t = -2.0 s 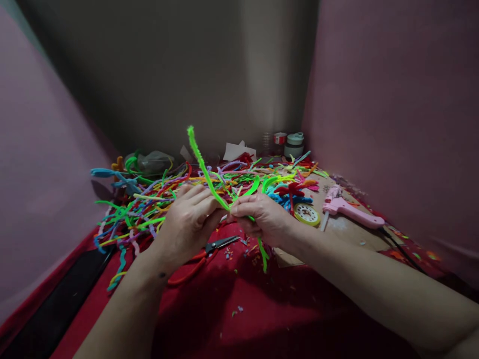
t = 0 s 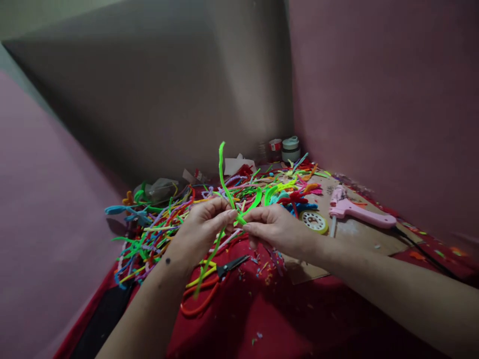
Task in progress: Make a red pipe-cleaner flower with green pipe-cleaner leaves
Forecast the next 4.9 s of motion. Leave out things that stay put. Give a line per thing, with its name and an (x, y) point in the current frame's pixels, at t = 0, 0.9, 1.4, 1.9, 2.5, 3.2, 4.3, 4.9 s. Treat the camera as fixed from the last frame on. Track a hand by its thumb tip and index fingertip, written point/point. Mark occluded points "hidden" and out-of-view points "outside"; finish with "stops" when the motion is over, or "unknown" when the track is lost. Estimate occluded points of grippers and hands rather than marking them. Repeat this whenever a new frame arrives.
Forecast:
green pipe-cleaner leaf: (234, 209) (241, 224) (241, 234) (231, 234) (230, 244) (243, 261) (252, 270) (243, 253)
left hand: (239, 215)/(238, 220) (228, 217)/(223, 228) (224, 224)/(218, 234) (220, 223)/(214, 236) (228, 240)/(218, 253) (227, 248)/(226, 252) (226, 240)/(226, 243) (221, 226)/(218, 233)
right hand: (245, 228)/(247, 239) (257, 237)/(265, 245) (254, 244)/(260, 251) (247, 248)/(244, 258) (234, 253)/(245, 270) (237, 236)/(243, 243) (230, 249)/(237, 258) (226, 248)/(232, 260)

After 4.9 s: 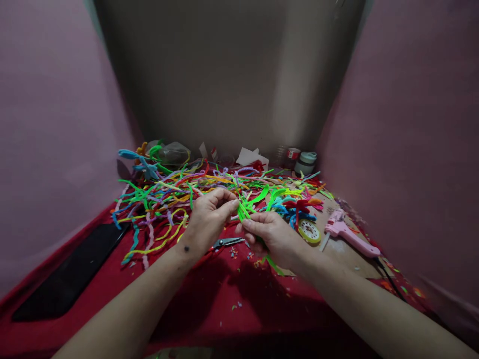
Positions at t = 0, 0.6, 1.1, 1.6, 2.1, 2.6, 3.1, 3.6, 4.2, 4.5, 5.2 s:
green pipe-cleaner leaf: (254, 231) (260, 234) (262, 233) (257, 232) (253, 228) (252, 227) (252, 228) (251, 225) (252, 223) (250, 220) (250, 217)
left hand: (241, 202)/(236, 207) (247, 206)/(245, 216) (255, 212)/(252, 221) (250, 209)/(243, 220) (253, 210)/(246, 217) (253, 213)/(243, 221) (254, 215)/(240, 225) (242, 204)/(234, 209) (253, 212)/(248, 217) (258, 217)/(248, 227) (243, 205)/(244, 196)
right hand: (241, 222)/(242, 234) (248, 220)/(252, 232) (248, 222)/(249, 233) (248, 229)/(247, 237) (248, 234)/(246, 241) (248, 234)/(246, 242) (248, 233)/(246, 243) (251, 233)/(248, 242) (248, 230)/(248, 239) stops

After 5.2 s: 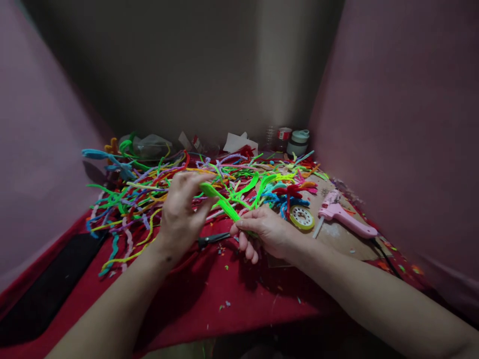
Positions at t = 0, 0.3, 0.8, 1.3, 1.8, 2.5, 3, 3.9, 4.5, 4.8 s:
left hand: (222, 200)/(222, 190) (229, 217)/(245, 208) (212, 189)/(213, 177) (215, 188)/(217, 201) (235, 204)/(241, 211) (229, 202)/(222, 210) (217, 196)/(214, 201) (227, 214)/(233, 192) (218, 190)/(222, 198) (217, 190)/(218, 199)
right hand: (236, 226)/(233, 233) (239, 227)/(237, 233) (237, 225)/(235, 233) (233, 234)/(229, 242) (234, 226)/(230, 233) (236, 225)/(236, 239) stops

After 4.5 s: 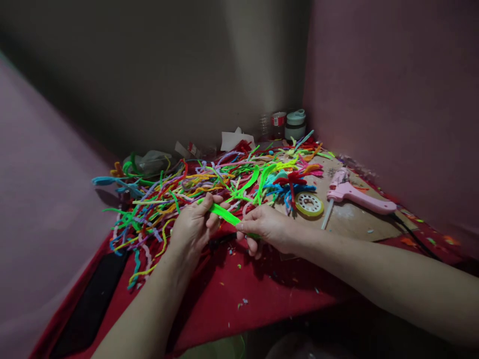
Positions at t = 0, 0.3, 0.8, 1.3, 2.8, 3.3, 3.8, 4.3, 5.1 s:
left hand: (216, 193)/(221, 200) (215, 194)/(217, 202) (209, 195)/(209, 205) (207, 193)/(205, 205) (201, 193)/(205, 197) (207, 198)/(201, 193) (221, 206)/(227, 208) (234, 205)/(229, 219) (217, 199)/(214, 207)

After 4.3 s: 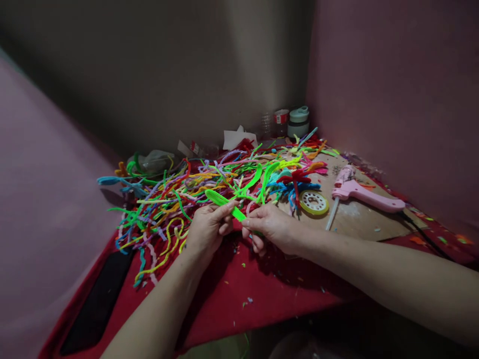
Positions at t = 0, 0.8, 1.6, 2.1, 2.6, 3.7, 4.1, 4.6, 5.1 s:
green pipe-cleaner leaf: (234, 210) (233, 212) (232, 219) (243, 225) (236, 209) (234, 211) (245, 217) (239, 217) (240, 217)
left hand: (238, 204)/(232, 218) (220, 198)/(217, 206) (240, 230)/(251, 228) (237, 225)/(241, 231) (232, 215)/(234, 219) (231, 216)/(234, 219) (240, 227)/(247, 232) (233, 221)/(239, 225) (237, 222)/(245, 213)
right hand: (244, 225)/(246, 237) (244, 226)/(245, 239) (247, 234)/(248, 244) (241, 217)/(245, 235) (244, 208)/(247, 212) (240, 220)/(246, 224) (249, 214)/(249, 218) (248, 215)/(246, 220) (247, 222)/(252, 229)

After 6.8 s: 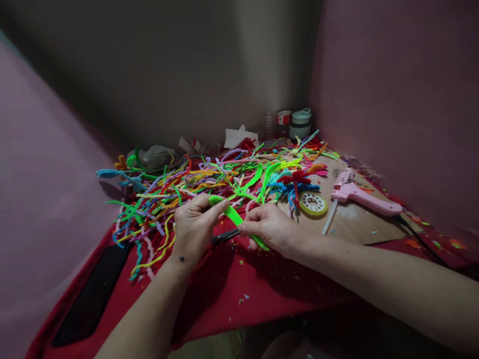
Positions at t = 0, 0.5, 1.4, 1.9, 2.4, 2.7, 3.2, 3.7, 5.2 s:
green pipe-cleaner leaf: (235, 216) (236, 215) (246, 201) (233, 190) (234, 187) (227, 181) (248, 156) (236, 158) (243, 162)
red pipe-cleaner flower: (299, 177) (299, 177) (299, 177) (300, 176) (308, 171) (318, 162) (272, 155) (257, 166) (262, 176)
yellow tape roll: (313, 204) (313, 204) (313, 204) (313, 204) (313, 204) (301, 204) (262, 201) (256, 206) (257, 213)
left hand: (227, 204)/(226, 209) (210, 194)/(213, 192) (252, 220)/(249, 221) (245, 210)/(240, 216) (245, 211)/(240, 216) (242, 206)/(241, 211) (255, 191)/(258, 191) (245, 191)/(249, 201) (249, 201)/(249, 209)
right hand: (240, 230)/(247, 240) (238, 228)/(245, 238) (241, 208)/(247, 222) (300, 194)/(295, 197) (301, 190)/(303, 195) (313, 183)/(315, 177) (263, 179)/(264, 169) (251, 186)/(251, 178) (252, 193)/(251, 184)

